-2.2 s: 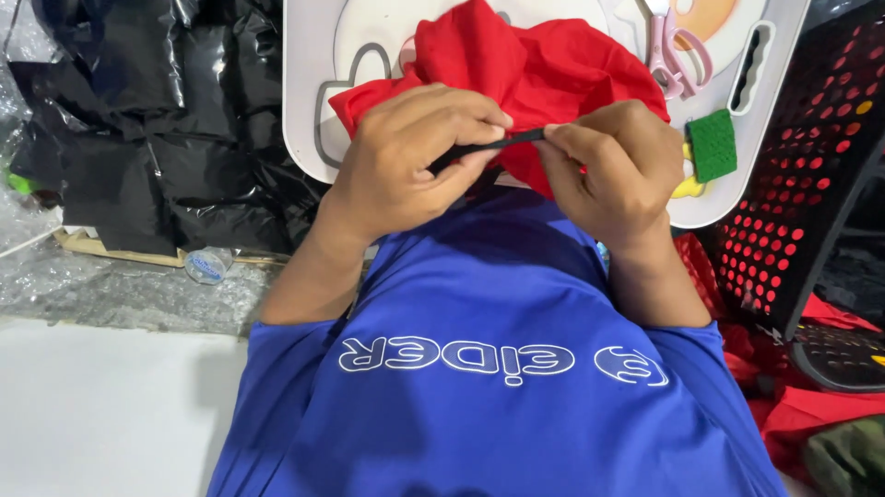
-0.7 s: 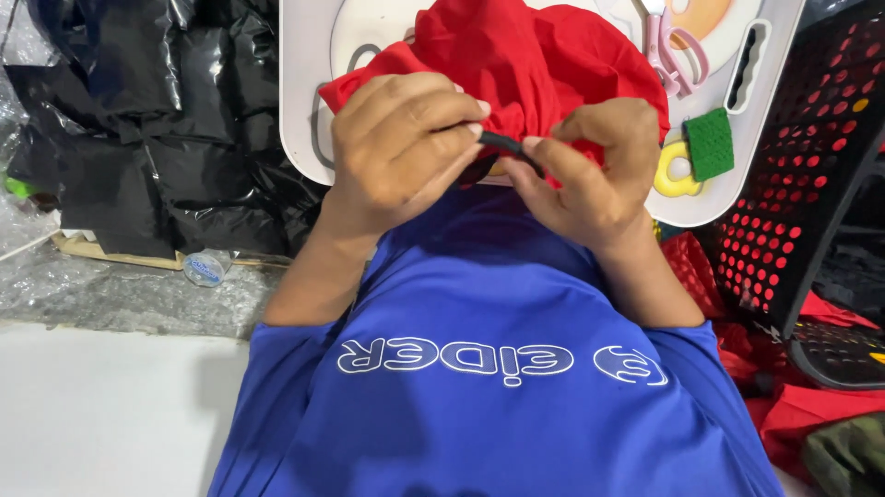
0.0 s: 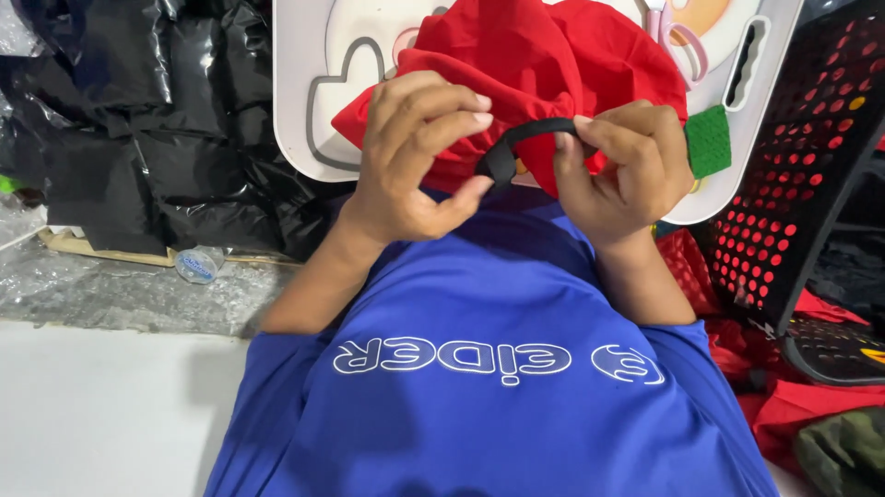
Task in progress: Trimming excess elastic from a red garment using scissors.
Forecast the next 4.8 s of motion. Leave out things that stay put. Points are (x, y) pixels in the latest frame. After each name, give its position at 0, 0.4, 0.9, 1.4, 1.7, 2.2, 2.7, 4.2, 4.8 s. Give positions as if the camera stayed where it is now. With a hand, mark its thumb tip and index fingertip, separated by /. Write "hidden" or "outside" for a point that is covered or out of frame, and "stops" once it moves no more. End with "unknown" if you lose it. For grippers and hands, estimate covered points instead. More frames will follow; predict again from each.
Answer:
red garment with black elastic trim: (528, 76) (532, 75) (537, 68) (534, 70) (534, 75) (533, 77) (538, 87) (511, 80) (534, 116)
pink-handled scissors: (661, 25) (661, 25) (661, 25) (661, 25) (661, 25) (661, 25) (661, 25) (653, 23) (690, 57)
left hand: (490, 168)/(482, 123) (497, 133)/(508, 140) (541, 175)/(527, 128) (479, 127)/(471, 115) (474, 145)/(505, 146) (486, 101)/(501, 98) (484, 101)/(494, 104) (452, 89)/(465, 101) (476, 73)/(484, 61)
right hand: (566, 123)/(584, 124) (547, 121)/(569, 106) (536, 137)/(553, 130) (533, 154)/(549, 153) (542, 151)/(565, 155) (552, 126)/(568, 131) (529, 116)/(545, 119) (661, 69)/(678, 51) (674, 101)/(666, 83)

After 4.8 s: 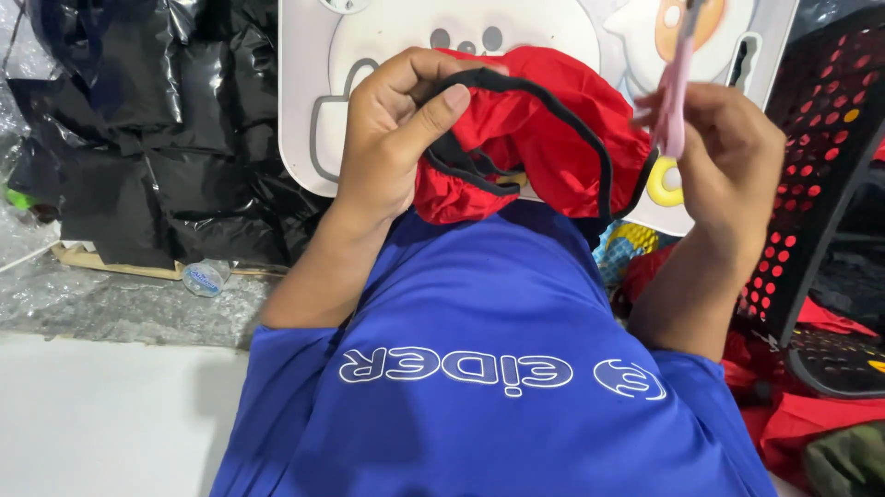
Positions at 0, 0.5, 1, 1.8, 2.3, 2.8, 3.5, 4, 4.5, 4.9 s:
red garment with black elastic trim: (526, 131) (517, 140) (515, 133) (495, 132) (498, 131) (491, 131) (491, 128) (495, 120) (496, 121) (504, 124)
pink-handled scissors: (679, 72) (598, 161) (562, 169) (582, 168) (593, 163) (573, 169) (575, 164) (577, 176) (596, 161) (611, 109)
left hand: (468, 91)/(476, 80) (454, 98)/(446, 100) (459, 98)/(462, 95) (463, 110)/(460, 102) (457, 105)/(460, 102) (463, 114)/(460, 105) (461, 120)/(461, 108) (455, 106)/(452, 111) (429, 111)/(437, 112) (472, 123)/(461, 116)
right hand: (665, 114)/(657, 97) (565, 217)/(575, 196) (541, 244)/(588, 203) (565, 233)/(618, 211) (569, 248)/(611, 199) (558, 243)/(609, 218) (588, 213)/(603, 205) (557, 260)/(597, 222) (567, 249)/(592, 208) (549, 197)/(595, 152)

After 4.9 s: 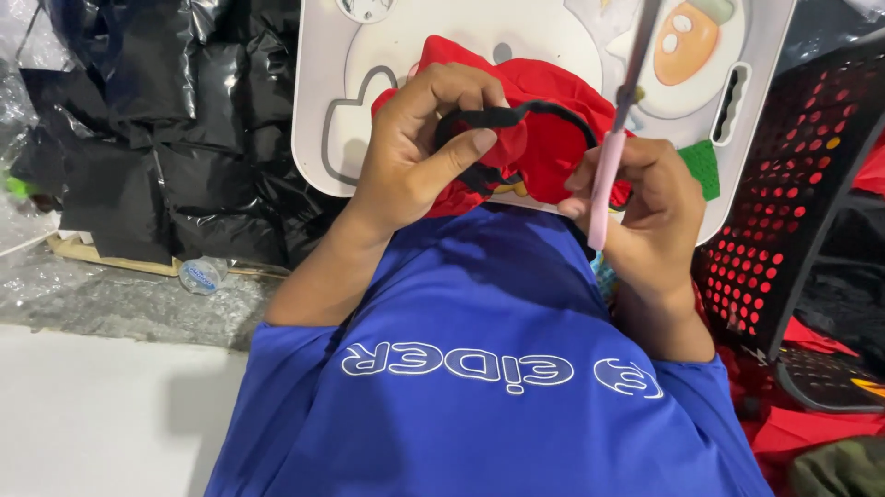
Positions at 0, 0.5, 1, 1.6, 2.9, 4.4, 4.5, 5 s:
red garment with black elastic trim: (523, 131) (520, 124) (521, 120) (522, 124) (523, 108) (514, 104) (517, 102) (494, 83)
pink-handled scissors: (618, 124) (603, 148) (624, 136) (586, 176) (576, 200) (577, 185) (622, 162) (608, 72)
left hand: (492, 128)/(483, 122) (490, 129)/(486, 124) (500, 143)/(494, 133) (482, 110)/(474, 109) (492, 132)/(493, 128) (476, 127)/(482, 136) (485, 127)/(493, 138) (504, 150)/(497, 168)
right hand: (557, 204)/(602, 164) (556, 221)/(590, 187) (561, 207)/(602, 175) (550, 243)/(582, 219) (559, 264)/(598, 230) (545, 239)/(578, 228) (563, 231)/(592, 213) (540, 132)/(568, 117)

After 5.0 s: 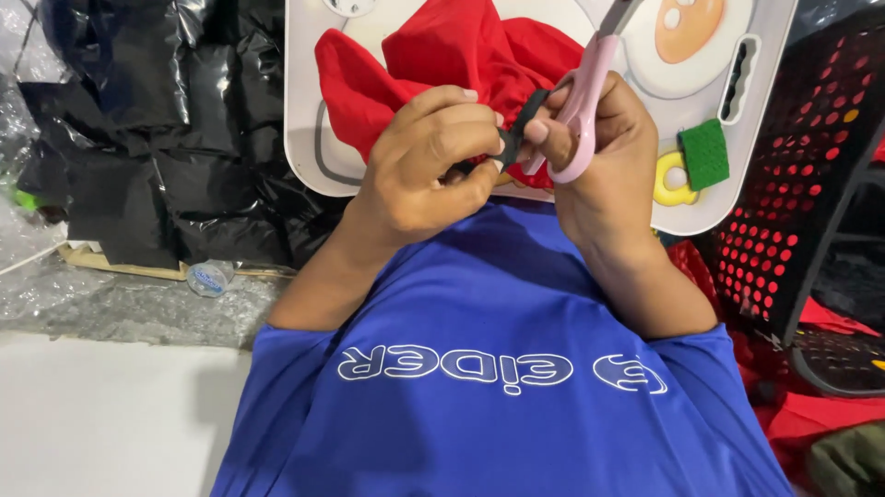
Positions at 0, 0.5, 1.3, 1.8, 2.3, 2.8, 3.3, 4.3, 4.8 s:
red garment with black elastic trim: (477, 76) (509, 82) (519, 89) (526, 86) (527, 96) stops
pink-handled scissors: (597, 58) (631, 49) (597, 65) (613, 67) (612, 132) (568, 170) (565, 165) (572, 165) (565, 170)
left hand: (491, 146)/(483, 166) (523, 168)/(511, 92) (505, 119)/(500, 128) (535, 158)/(540, 100) (495, 106)/(495, 58) (485, 112)/(473, 87) (486, 117)/(472, 95) stops
right hand: (528, 124)/(558, 106) (578, 111)/(588, 85) (518, 140)/(554, 117) (538, 142)/(573, 112) (560, 229)/(598, 171) (550, 248)/(592, 207) (547, 239)/(587, 208) (557, 237)/(596, 204) (549, 251)/(591, 211)

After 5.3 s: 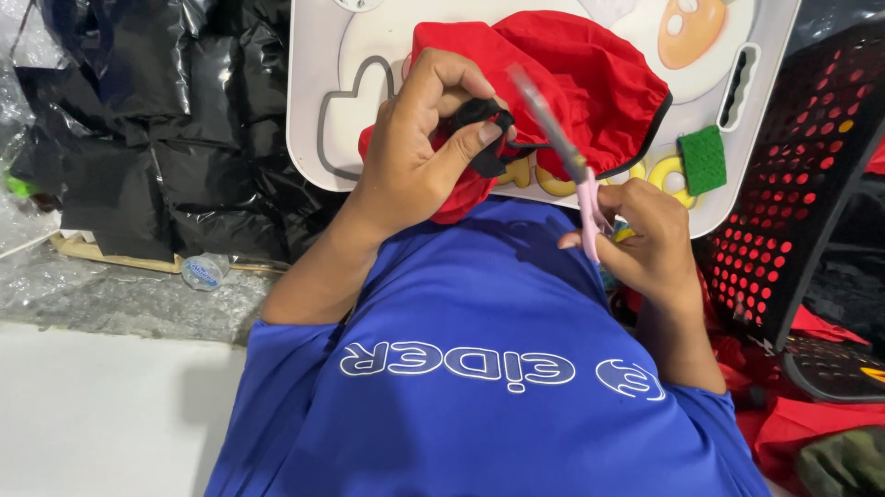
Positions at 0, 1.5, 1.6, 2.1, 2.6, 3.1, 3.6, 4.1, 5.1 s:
red garment with black elastic trim: (539, 97) (539, 104) (539, 104) (548, 92) (540, 80) (525, 84) (526, 96) (527, 96) (515, 100)
pink-handled scissors: (579, 168) (574, 176) (574, 176) (673, 120) (630, 78) (606, 76) (635, 78) (694, 78) (670, 68)
left hand: (497, 121)/(484, 98) (495, 129)/(483, 103) (490, 128)/(485, 101) (521, 138)/(530, 118) (490, 164)/(526, 112) (514, 125)/(525, 121) (500, 127)/(508, 114) (496, 130)/(505, 119) (461, 296)/(446, 173)
right hand: (558, 240)/(595, 214) (557, 260)/(598, 217) (560, 255)/(602, 223) (578, 183)/(633, 156) (552, 142)/(589, 122) (535, 167)/(566, 131) (555, 127)/(596, 122) (603, 130)/(655, 116) (575, 123)/(632, 114)

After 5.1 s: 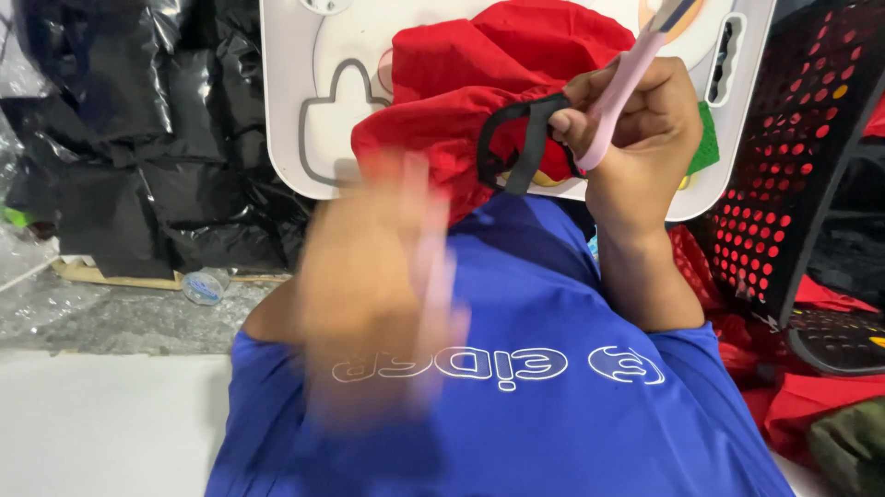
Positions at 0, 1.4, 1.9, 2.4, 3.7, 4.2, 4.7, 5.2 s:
red garment with black elastic trim: (487, 94) (498, 75) (499, 86) (507, 80) (537, 80) (558, 103) (547, 101) (512, 108)
pink-handled scissors: (643, 48) (681, 30) (685, 42) (682, 41) (706, 68) (675, 69) (615, 63) (694, 58)
left hand: (452, 296)/(426, 173) (548, 355)/(572, 379) (507, 455)/(527, 436) (480, 232)/(461, 207) (443, 104)/(446, 112) (519, 110)/(524, 116) (527, 134)/(489, 133) (424, 94)/(372, 94)
right hand: (550, 113)/(608, 100) (580, 92)/(621, 75) (584, 107)/(623, 88) (590, 106)/(628, 87) (601, 145)/(648, 119) (599, 144)/(624, 119) (570, 132)/(583, 117) (649, 104)/(679, 107)

